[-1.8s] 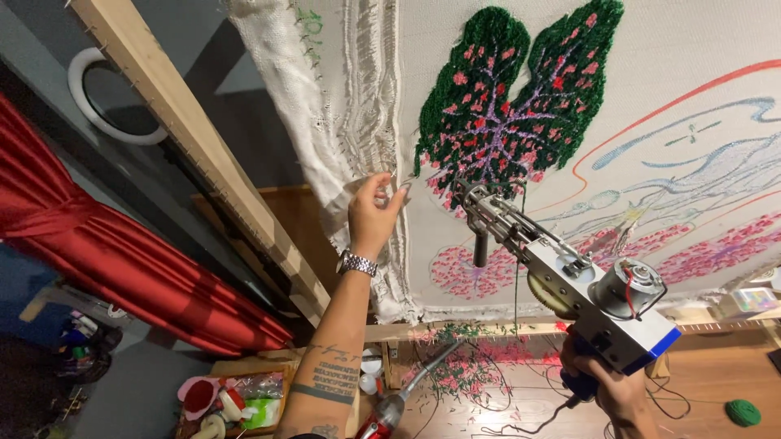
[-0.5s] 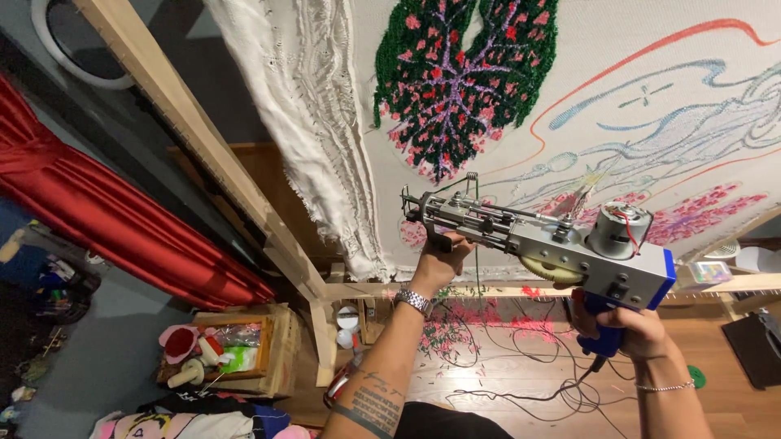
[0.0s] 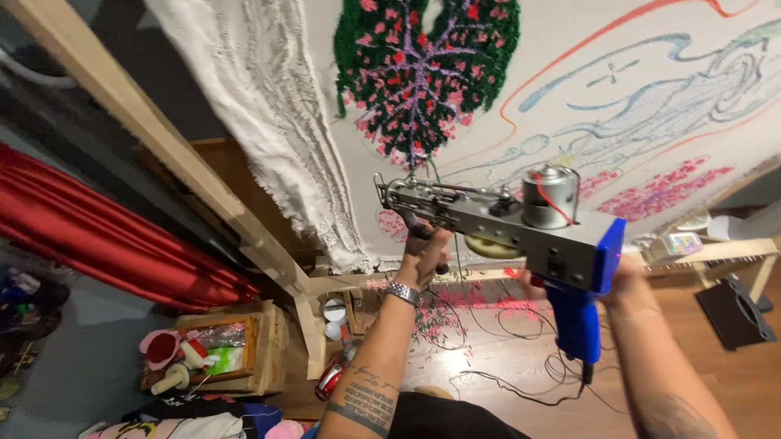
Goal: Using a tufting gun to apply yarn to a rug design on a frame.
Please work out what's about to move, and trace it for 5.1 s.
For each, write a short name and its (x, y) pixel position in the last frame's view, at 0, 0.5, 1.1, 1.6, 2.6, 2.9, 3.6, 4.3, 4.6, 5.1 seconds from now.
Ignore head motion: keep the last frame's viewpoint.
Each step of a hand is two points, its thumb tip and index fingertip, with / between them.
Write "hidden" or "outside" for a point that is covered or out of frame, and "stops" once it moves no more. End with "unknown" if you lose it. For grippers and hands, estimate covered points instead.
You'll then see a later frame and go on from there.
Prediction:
silver and blue tufting gun: (512, 227) (420, 204) (378, 183) (353, 191) (421, 199) (438, 185) (473, 185) (521, 182) (543, 185) (558, 195)
left hand: (451, 230)/(436, 236) (352, 197)/(357, 221) (356, 181)/(362, 191) (328, 197)/(334, 187) (367, 205)/(366, 213) (375, 204)/(373, 206) (401, 199)/(402, 202) (371, 151)/(340, 117) (370, 91)/(318, 55) (362, 76)/(307, 43)
right hand: (560, 278)/(514, 263) (584, 343)/(600, 349) (767, 248)/(780, 239) unknown

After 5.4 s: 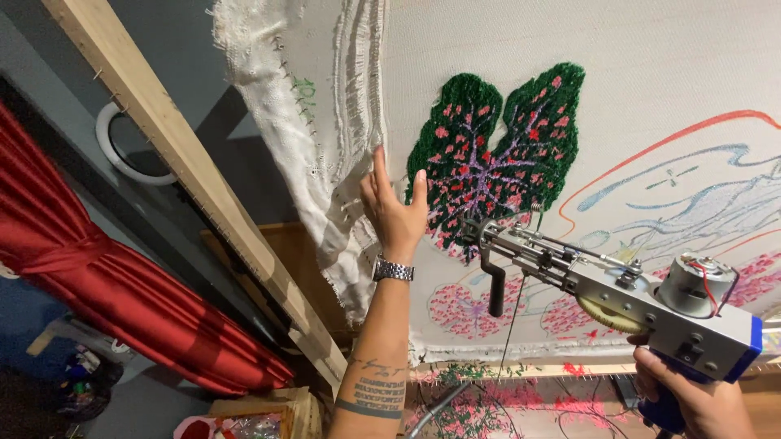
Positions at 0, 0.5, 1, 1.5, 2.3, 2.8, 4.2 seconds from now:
silver and blue tufting gun: (627, 305) (636, 300) (635, 305) (631, 307) (608, 302) (610, 304) (606, 315)
left hand: (423, 175)/(379, 149) (409, 156)/(384, 143) (406, 156)/(391, 149) (394, 153)/(386, 150) (381, 218)/(378, 215) (420, 246)/(416, 238) (406, 260)/(402, 256)
right hand: (645, 360)/(655, 362) (658, 362)/(660, 351) (652, 362)/(652, 346) (655, 368)/(657, 354) (629, 359)/(638, 358) (628, 358)/(638, 358) (621, 382)/(625, 373)

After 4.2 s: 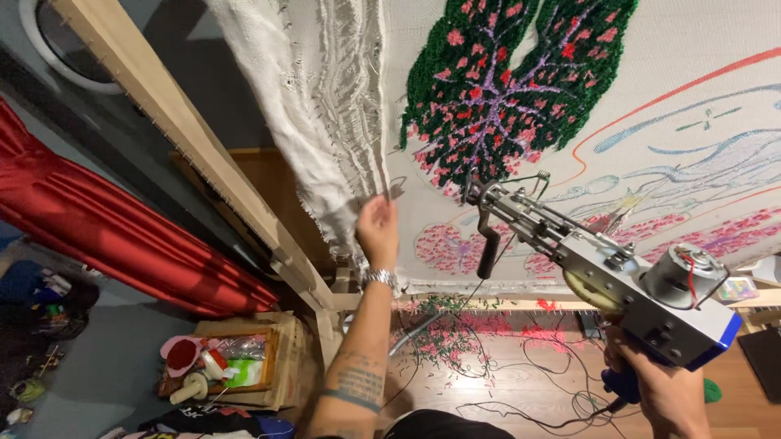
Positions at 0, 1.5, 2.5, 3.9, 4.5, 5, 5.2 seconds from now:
silver and blue tufting gun: (610, 273) (607, 274) (608, 275) (600, 278) (595, 279) stops
left hand: (396, 202)/(391, 198) (396, 186)/(393, 182) (385, 196)/(384, 193) (389, 145)/(386, 145) (398, 148)/(392, 153) (389, 146)/(375, 150) (389, 143)/(374, 147)

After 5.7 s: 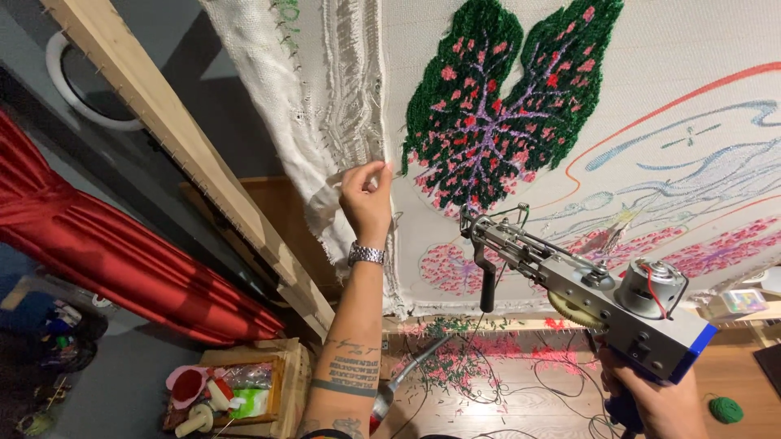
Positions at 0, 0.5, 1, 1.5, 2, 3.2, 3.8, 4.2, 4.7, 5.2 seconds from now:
silver and blue tufting gun: (591, 295) (584, 281) (562, 271) (538, 264) (544, 264) (606, 273) (588, 272) (595, 274) stops
left hand: (389, 167)/(380, 162) (466, 242)/(466, 237) (485, 247)/(489, 250) (471, 234)/(467, 235) (471, 233)/(457, 234) (410, 179)/(418, 182) (419, 181)/(410, 185) (414, 186)/(411, 188) (412, 177)/(408, 174) (414, 193)/(406, 193)
right hand: (606, 359)/(610, 347) (604, 351)/(601, 334) (573, 342)/(571, 334) (546, 330)/(542, 315) (557, 328)/(561, 317) (607, 322)/(617, 313) (592, 320)/(603, 323) (597, 321)/(606, 326) (601, 322)/(609, 319) (600, 323)/(608, 319)

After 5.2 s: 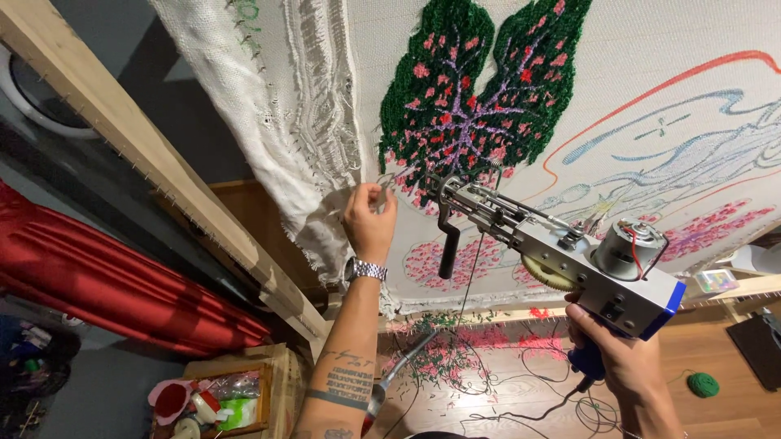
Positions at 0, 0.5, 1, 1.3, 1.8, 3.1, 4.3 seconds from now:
silver and blue tufting gun: (569, 266) (564, 265) (538, 270) (531, 282) (570, 284) (538, 259) (505, 233)
left hand: (387, 191)/(378, 191) (395, 191)/(381, 190) (457, 277)/(443, 254) (457, 278)/(449, 284) (486, 281)/(479, 281) (467, 242)/(451, 253) (445, 215)/(440, 214)
right hand: (573, 311)/(581, 306) (571, 315)/(578, 313) (564, 320)/(570, 318) (569, 328)/(581, 329) (600, 326)/(611, 336) (564, 323)/(560, 302) (512, 295)/(511, 280)

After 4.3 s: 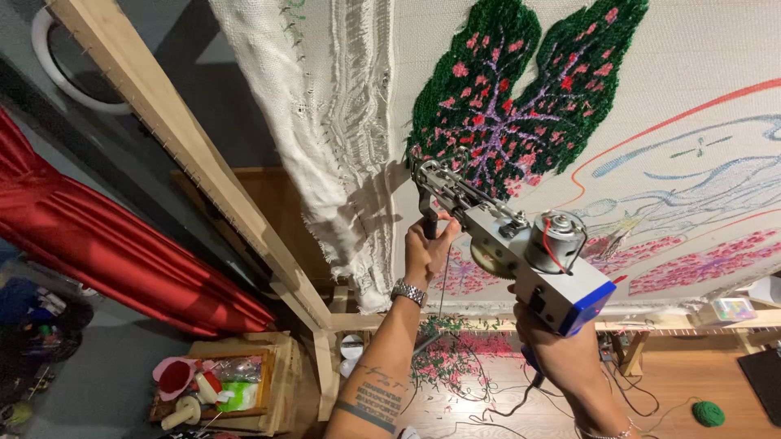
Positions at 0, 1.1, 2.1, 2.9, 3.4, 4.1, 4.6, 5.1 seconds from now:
silver and blue tufting gun: (515, 246) (464, 255) (466, 250) (469, 250) (534, 271) (577, 281) (592, 285) (576, 287)
left hand: (455, 223)/(451, 221) (393, 200)/(363, 218) (395, 193)/(364, 210) (401, 202)/(389, 208) (470, 240)/(466, 230) (408, 170)/(396, 165) (410, 186)/(405, 184) (466, 270)/(457, 244)
right hand: (517, 310)/(518, 296) (447, 318)/(449, 307) (450, 320)/(454, 306) (465, 323)/(468, 305) (534, 343)/(536, 334) (580, 347)/(578, 323) (599, 357)/(593, 328) (599, 352)/(595, 340)

